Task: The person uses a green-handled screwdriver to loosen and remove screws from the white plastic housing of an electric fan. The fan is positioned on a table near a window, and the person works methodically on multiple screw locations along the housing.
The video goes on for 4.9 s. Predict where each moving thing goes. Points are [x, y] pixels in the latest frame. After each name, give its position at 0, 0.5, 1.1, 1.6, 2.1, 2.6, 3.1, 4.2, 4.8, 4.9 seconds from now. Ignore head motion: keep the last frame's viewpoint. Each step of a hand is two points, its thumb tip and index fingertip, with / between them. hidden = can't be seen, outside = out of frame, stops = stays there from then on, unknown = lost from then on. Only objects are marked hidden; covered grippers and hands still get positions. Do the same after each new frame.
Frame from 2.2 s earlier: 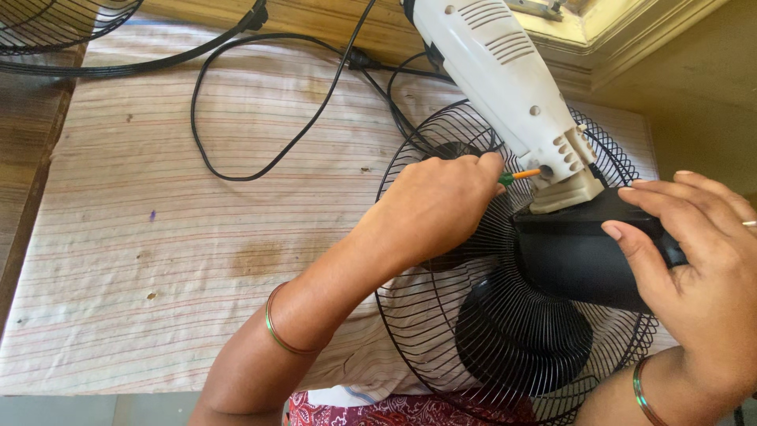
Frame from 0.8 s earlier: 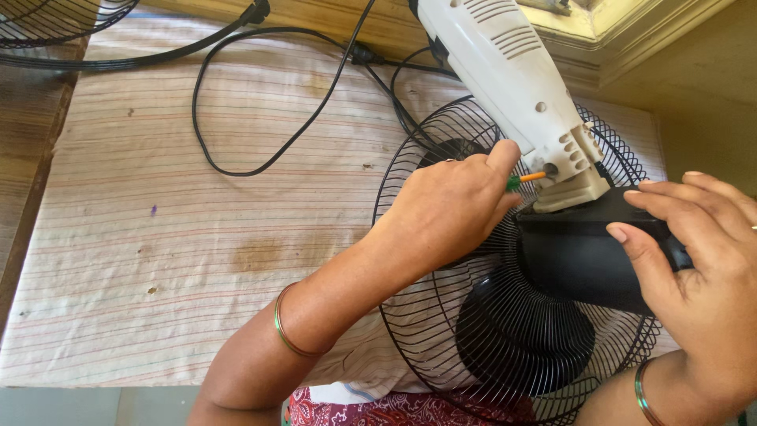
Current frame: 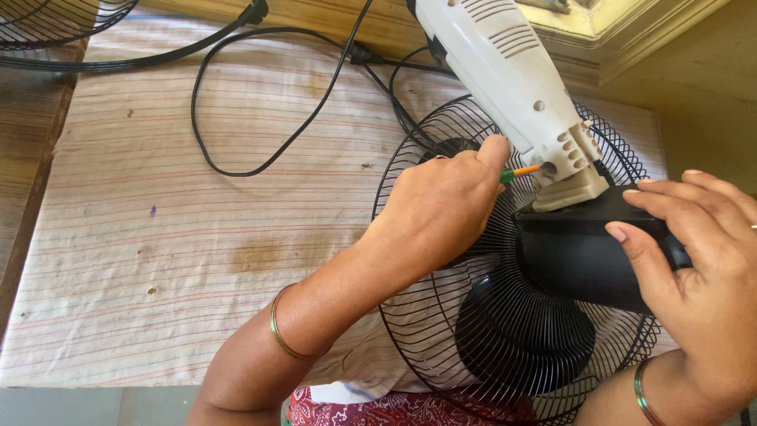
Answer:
left hand: [504, 183]/[482, 168] [511, 189]/[486, 170] [513, 192]/[486, 176] [513, 186]/[481, 187] [512, 175]/[483, 187] [506, 189]/[485, 171] [508, 191]/[477, 192] [499, 178]/[493, 169] [497, 171]/[492, 160] [502, 173]/[487, 162]

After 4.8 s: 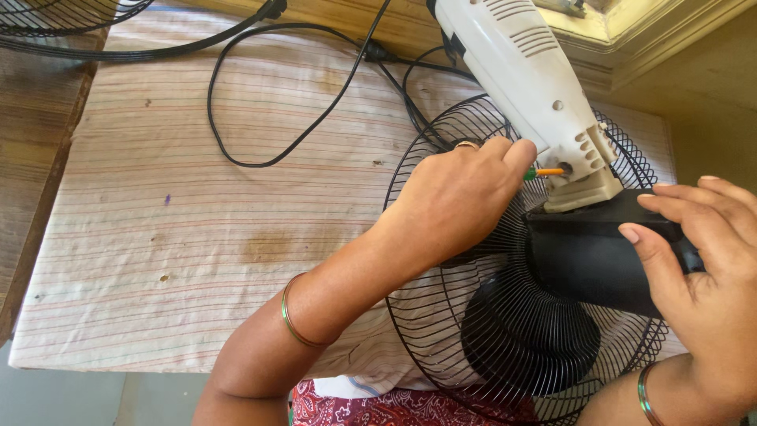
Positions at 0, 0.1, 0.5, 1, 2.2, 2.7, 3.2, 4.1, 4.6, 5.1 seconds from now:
green-handled screwdriver with orange shaft: [533, 173] [530, 169] [526, 183] [525, 185] [537, 180] [541, 177] [533, 186] [548, 170] [534, 182] [554, 181]
left hand: [511, 173]/[507, 162] [516, 175]/[502, 164] [521, 198]/[495, 193] [527, 200]/[497, 195] [509, 198]/[505, 194] [510, 196]/[507, 191] [516, 203]/[501, 199] [513, 184]/[512, 181] [506, 198]/[502, 197] [537, 201]/[522, 186]

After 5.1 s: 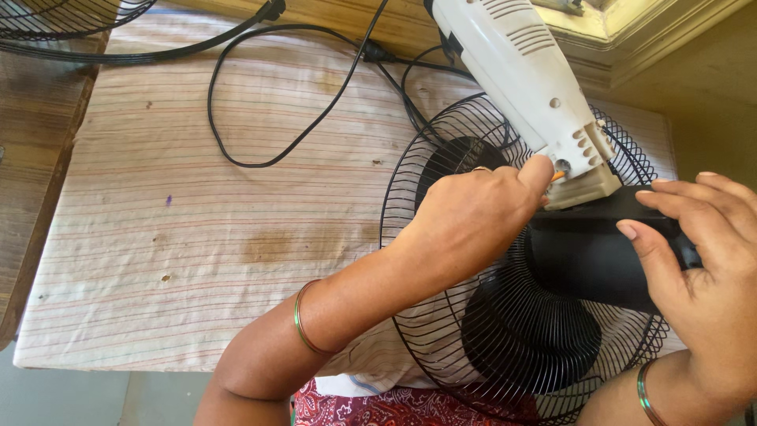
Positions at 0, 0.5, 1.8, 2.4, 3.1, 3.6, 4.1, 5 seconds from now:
green-handled screwdriver with orange shaft: [554, 179] [535, 180] [535, 180] [533, 183] [533, 174] [533, 182] stops
left hand: [537, 199]/[521, 184] [541, 192]/[508, 178] [539, 193]/[508, 183] [523, 196]/[511, 174] [536, 187]/[496, 185] [522, 192]/[505, 176] [538, 193]/[494, 193] [538, 200]/[510, 179]

